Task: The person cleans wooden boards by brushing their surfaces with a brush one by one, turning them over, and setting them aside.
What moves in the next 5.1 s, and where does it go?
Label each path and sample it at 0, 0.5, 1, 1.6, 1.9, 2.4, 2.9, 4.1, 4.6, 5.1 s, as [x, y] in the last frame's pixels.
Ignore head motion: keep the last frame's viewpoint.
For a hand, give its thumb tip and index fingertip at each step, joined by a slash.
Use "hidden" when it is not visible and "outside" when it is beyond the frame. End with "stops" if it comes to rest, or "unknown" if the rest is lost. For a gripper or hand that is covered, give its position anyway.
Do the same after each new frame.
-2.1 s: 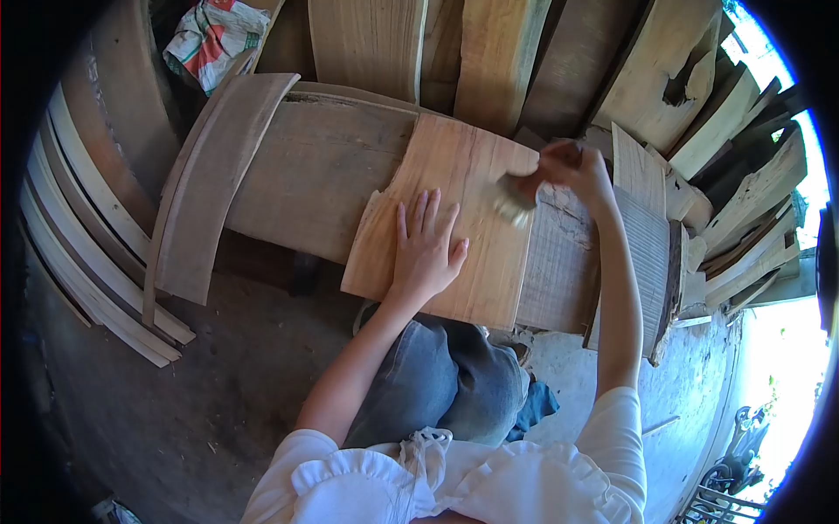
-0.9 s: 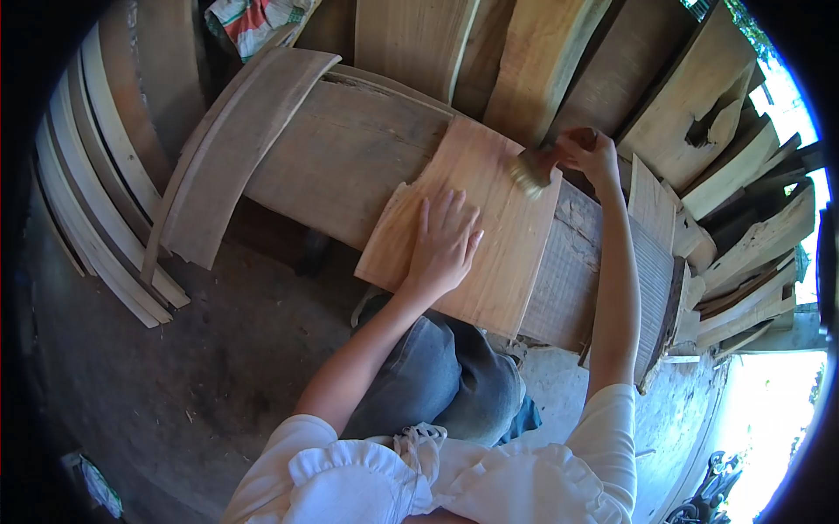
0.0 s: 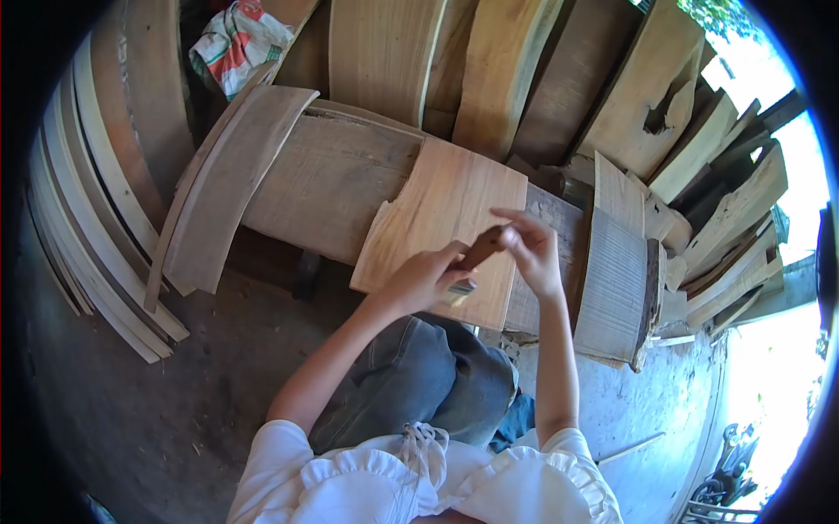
paintbrush with a wooden handle: [472, 259] [468, 227] [499, 143] [454, 162] [448, 101] [419, 226] [440, 118] [385, 245] [341, 181] [375, 189]
left hand: [468, 275]/[465, 260] [473, 226]/[471, 213] [491, 146]/[496, 135] [460, 154]/[461, 143] [451, 99]/[449, 88] [423, 227]/[428, 213] [442, 123]/[444, 117] [383, 246]/[374, 238] [344, 180]/[333, 182] [371, 194]/[370, 194]
right hand: [502, 228]/[493, 217] [520, 236]/[510, 241] [519, 236]/[508, 242] [513, 235]/[506, 243] stops

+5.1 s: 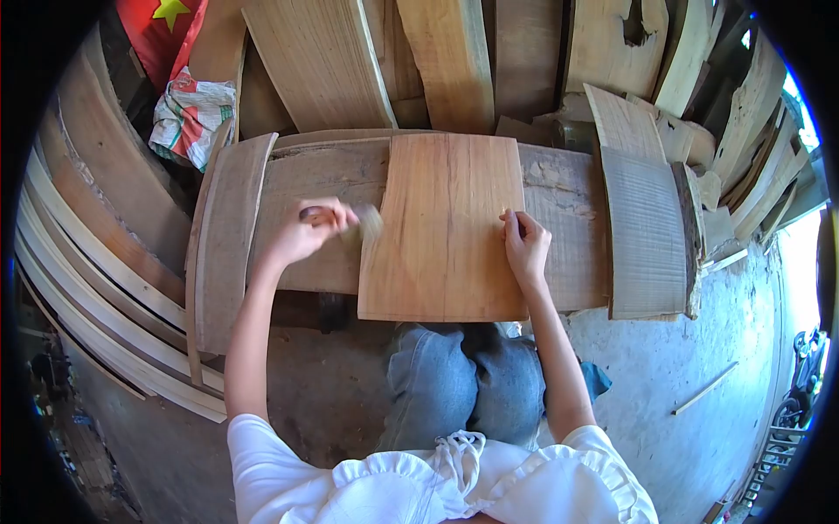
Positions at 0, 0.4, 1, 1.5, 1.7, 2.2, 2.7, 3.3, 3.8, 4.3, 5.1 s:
paintbrush with a wooden handle: [343, 217] [382, 281] [373, 188] [406, 197] [390, 152] [455, 221] [497, 175] [472, 238] [400, 102] [486, 209] [511, 187]
left hand: [343, 224]/[340, 226] [383, 288]/[378, 282] [381, 201]/[381, 201] [393, 194]/[395, 192] [381, 153]/[384, 152] [417, 218]/[422, 209] [443, 167]/[448, 162] [431, 244]/[435, 236] [389, 104]/[392, 101] [452, 213]/[455, 211] [474, 195]/[477, 194]
right hand: [510, 213]/[506, 219] [509, 214]/[505, 220] [511, 213]/[506, 221] [488, 221]/[493, 221] stops

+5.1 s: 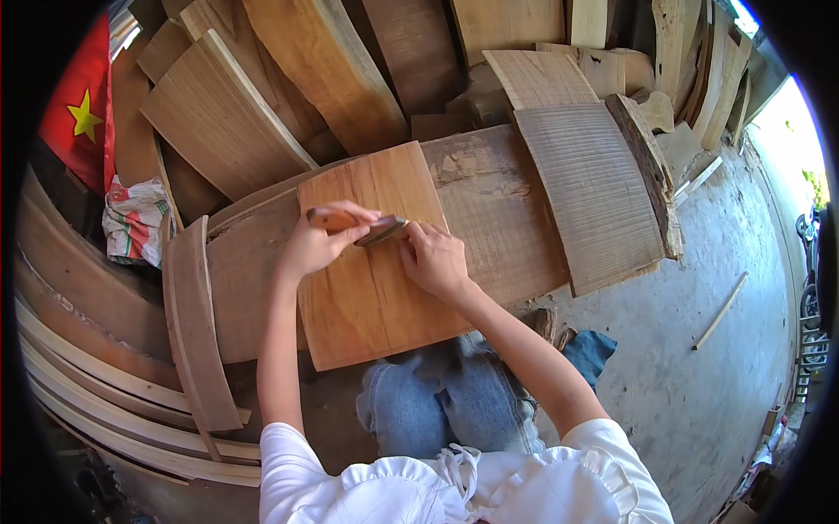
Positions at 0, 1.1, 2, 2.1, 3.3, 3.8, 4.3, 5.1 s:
short reddish wooden board with a notched edge: [378, 254] [378, 254] [378, 254] [378, 254] [367, 376] [353, 337] [334, 254] [355, 198]
paintbrush with a wooden handle: [361, 227] [547, 257] [621, 221] stops
left hand: [368, 227]/[372, 224] [444, 322]/[469, 306] [357, 363]/[314, 325] [356, 363]/[310, 327] [288, 445]/[196, 400] [215, 369]/[150, 350] [189, 242]/[154, 214] [222, 149]/[196, 136]
right hand: [407, 242]/[412, 239] [533, 271]/[523, 251] [538, 324]/[535, 307] [524, 327]/[520, 307] [552, 375]/[543, 342] [568, 307]/[572, 276] [492, 82]/[494, 66] [396, 72]/[430, 30]

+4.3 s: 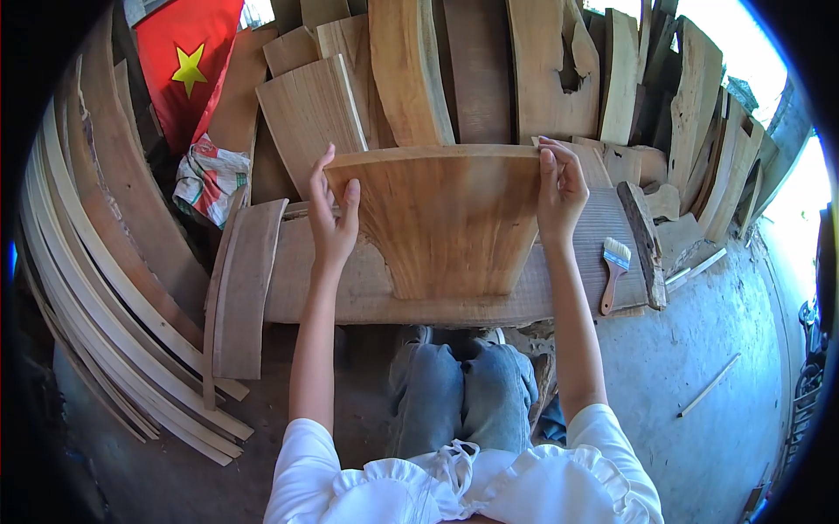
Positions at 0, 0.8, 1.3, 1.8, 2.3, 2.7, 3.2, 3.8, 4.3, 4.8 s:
short reddish wooden board with a notched edge: [443, 220] [445, 209] [450, 251] [454, 266] [453, 267] [453, 267] [451, 257] stops
left hand: [357, 179]/[336, 153] [370, 143]/[348, 127] [383, 180]/[366, 176] [384, 196]/[379, 196] [389, 196]/[381, 198] [390, 200]/[379, 190] [397, 200]/[402, 193] [360, 353]/[430, 356] [349, 367]/[426, 376] [337, 362]/[414, 377]
right hand: [542, 152]/[544, 145] [487, 138]/[510, 118] [481, 177]/[497, 159] [478, 193]/[493, 175] [478, 197]/[490, 180] [477, 198]/[492, 179] [501, 208]/[497, 198] [627, 314]/[633, 305] [610, 302]/[626, 302] [605, 296]/[621, 303]

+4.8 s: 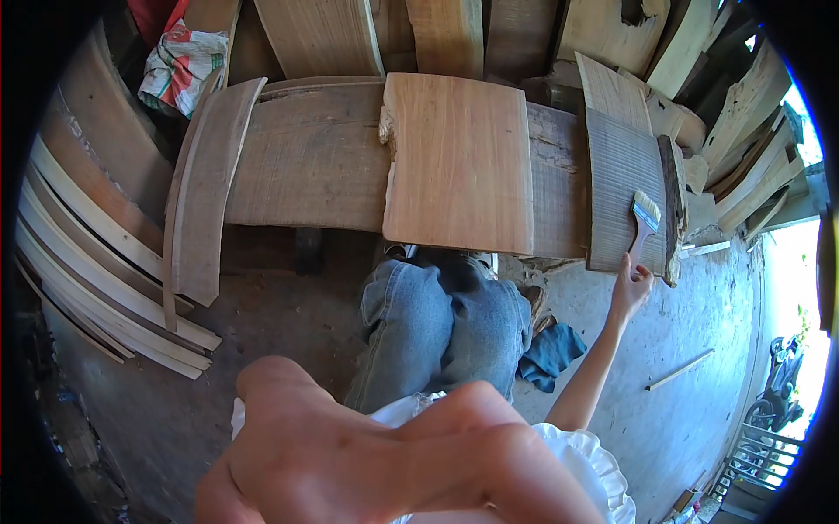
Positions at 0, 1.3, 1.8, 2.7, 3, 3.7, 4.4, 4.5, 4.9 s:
paintbrush with a wooden handle: [642, 231] [515, 183] [532, 88] [527, 113] [536, 90] [508, 127] [490, 204] [490, 191] [520, 99]
left hand: [257, 424]/[412, 454] [460, 184]/[459, 153] stops
right hand: [626, 253]/[639, 267] [527, 168]/[524, 161] [533, 90]/[534, 79] [533, 95]/[536, 99] [545, 84]/[546, 82] [512, 97]/[519, 110] [491, 176]/[495, 179] [493, 163]/[496, 165] [529, 73]/[534, 82]

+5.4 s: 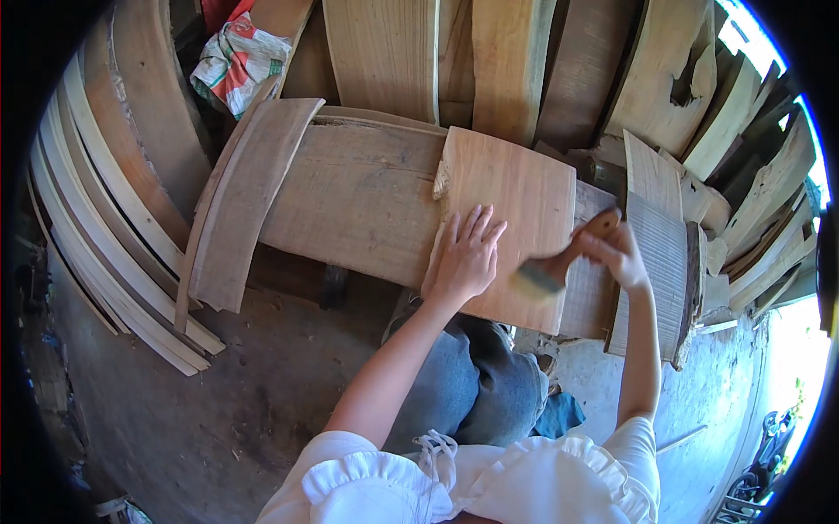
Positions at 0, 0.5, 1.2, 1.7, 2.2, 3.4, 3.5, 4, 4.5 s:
paintbrush with a wooden handle: [561, 259] [570, 231] [544, 253] [504, 272] [530, 186] [473, 98] [491, 120] [483, 180] [480, 227]
left hand: [495, 250]/[502, 223] [494, 247]/[501, 222] [516, 263]/[501, 207] [511, 284]/[496, 256] [533, 199]/[524, 171] [478, 107]/[475, 102] [497, 134]/[494, 127] [487, 194]/[488, 183] [477, 238]/[488, 230]
right hand: [583, 234]/[577, 238] [589, 197]/[581, 205] [552, 225]/[552, 229] [561, 223]/[547, 222] [565, 230]/[552, 228] stops

